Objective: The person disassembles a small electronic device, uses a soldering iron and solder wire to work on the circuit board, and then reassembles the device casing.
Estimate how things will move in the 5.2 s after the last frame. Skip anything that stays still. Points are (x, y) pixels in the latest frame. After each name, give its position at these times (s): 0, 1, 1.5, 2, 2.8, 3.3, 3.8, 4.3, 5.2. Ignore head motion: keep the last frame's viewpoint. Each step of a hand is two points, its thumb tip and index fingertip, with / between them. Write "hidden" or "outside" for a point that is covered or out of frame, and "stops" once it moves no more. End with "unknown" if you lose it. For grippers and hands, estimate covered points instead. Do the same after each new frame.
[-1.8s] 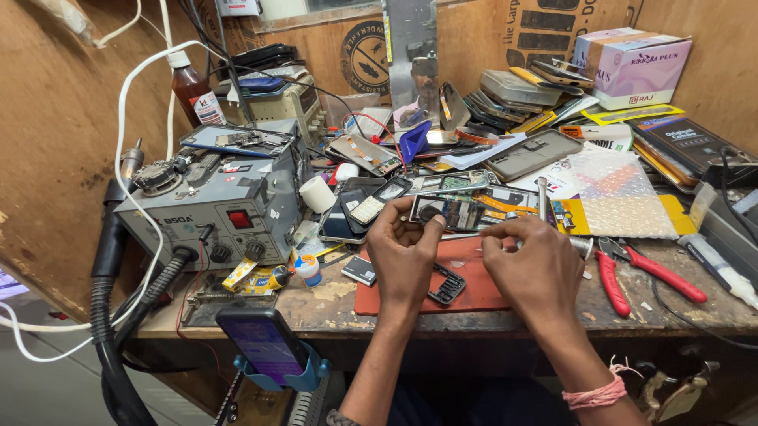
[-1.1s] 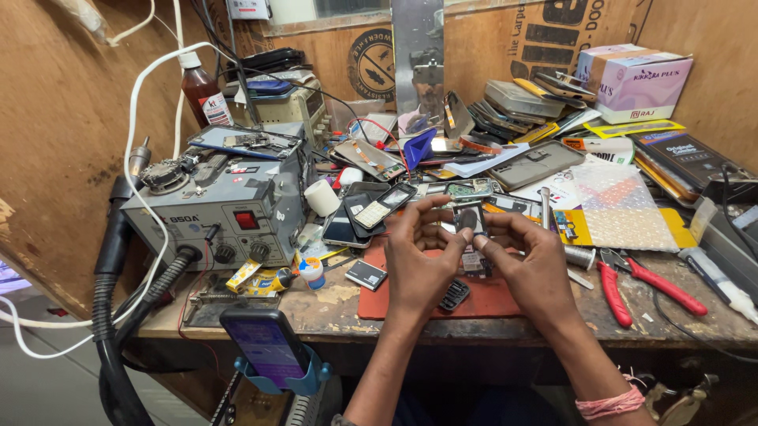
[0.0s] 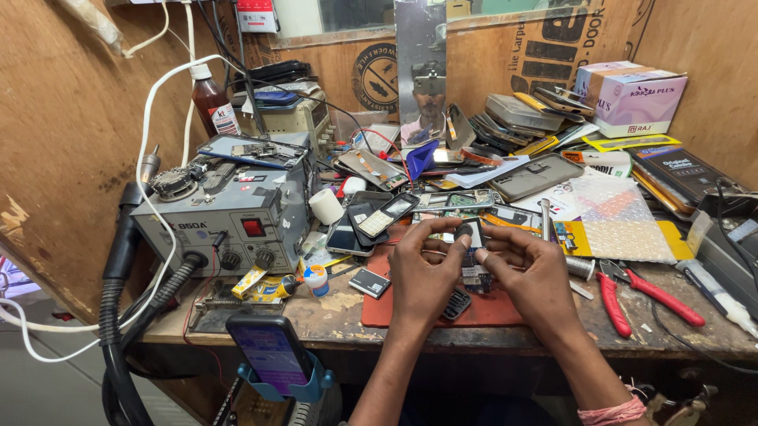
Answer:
small blue phone circuit board: (473, 252) (474, 253) (476, 256) (479, 255) (491, 245) (487, 239) (487, 244) (486, 250) (482, 233)
left hand: (465, 239)/(460, 224) (468, 239)/(461, 224) (479, 244)/(465, 227) (476, 242)/(464, 229) (470, 250)/(468, 234) (469, 242)/(466, 228) (479, 248)/(474, 232) (478, 243)/(475, 227) (463, 234)/(467, 226)
right hand: (480, 256)/(482, 229) (495, 241)/(490, 236) (491, 246)/(488, 239) (492, 245)/(490, 238) (506, 237)/(508, 222) (503, 242)/(507, 220) (501, 244)/(502, 227) (498, 246)/(490, 228) (502, 234)/(478, 239)

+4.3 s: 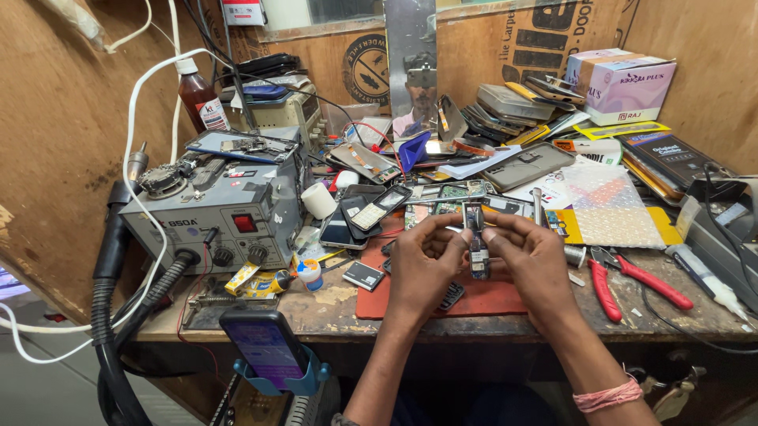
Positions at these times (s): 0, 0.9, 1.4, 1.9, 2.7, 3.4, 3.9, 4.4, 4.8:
small blue phone circuit board: (476, 240) (471, 223) (468, 252) (480, 264) (478, 271) stops
blue-handled soldering iron: hidden hidden hidden hidden hidden hidden hidden (701, 193) (657, 256)
black plastic phone casing: (448, 293) (448, 293) (448, 293) (390, 255) (401, 261) stops
silver precision screwdriver: hidden hidden hidden (516, 245) (536, 260) stops
left hand: (468, 233)/(466, 217) (453, 225)/(457, 216) (428, 229)/(436, 217) (461, 251)/(470, 235) (484, 286)/(475, 252) (477, 284)/(476, 252) (472, 284)/(474, 259) (470, 283)/(475, 258) (472, 279)/(473, 251)
right hand: (489, 236)/(481, 217) (492, 223)/(469, 229) (471, 268)/(472, 237) (514, 259)/(506, 225) (722, 223)/(700, 231) (754, 255)/(735, 248) (744, 220)/(725, 215) (737, 182)/(681, 184) (618, 226)/(607, 212)

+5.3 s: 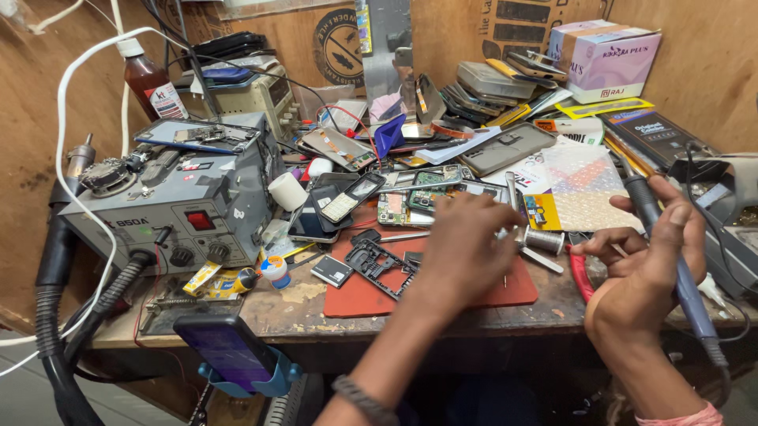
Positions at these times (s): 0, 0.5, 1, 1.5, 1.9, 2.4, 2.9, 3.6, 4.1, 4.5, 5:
blue-handled soldering iron: (666, 246) (631, 243) (557, 246) (541, 254) (553, 246) (564, 241) (562, 242) (555, 249) (562, 248) (567, 249) (547, 254)
solder wire spool: (544, 240) (525, 209) (427, 226) (414, 251) (458, 230) (471, 226) (480, 231) (440, 223) (388, 228) (430, 217) (448, 226)
black plastic phone casing: (380, 264) (380, 264) (380, 264) (358, 243) (365, 245) stops
left hand: (513, 239)/(520, 227) (526, 224)/(516, 205) (426, 232)/(427, 228) (421, 260)/(409, 244) (458, 240)/(457, 228) (464, 229)/(472, 223) (471, 239)/(471, 215) (452, 229)/(450, 228) (401, 230)/(390, 230) (438, 224)/(436, 208) (450, 237)/(451, 218)
right hand: (682, 212)/(652, 189) (591, 210)/(611, 183) (500, 238)/(509, 194) (483, 251)/(484, 208) (492, 248)/(500, 198) (498, 243)/(509, 191) (496, 246)/(507, 195) (490, 256)/(496, 213) (507, 233)/(504, 212) (525, 220)/(509, 197) (483, 250)/(484, 212)

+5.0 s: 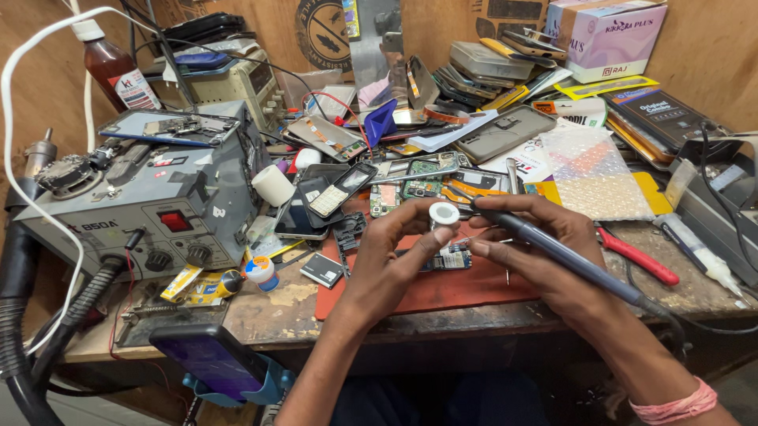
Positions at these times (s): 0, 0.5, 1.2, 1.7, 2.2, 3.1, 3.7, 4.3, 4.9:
blue-handled soldering iron: (551, 246) (578, 243) (595, 243) (593, 237) (578, 230) (569, 234) (568, 172) (546, 171) (546, 170)
left hand: (446, 232)/(447, 211) (440, 229)/(435, 203) (428, 226)/(432, 202) (429, 230)/(437, 202) stops
right hand: (482, 244)/(481, 202) (523, 216)/(508, 204) (504, 238)/(505, 235) (499, 240)/(499, 235) (492, 244)/(492, 236) (497, 229)/(495, 208) (497, 209)/(507, 218) (481, 214)/(495, 228) (478, 216)/(495, 228)

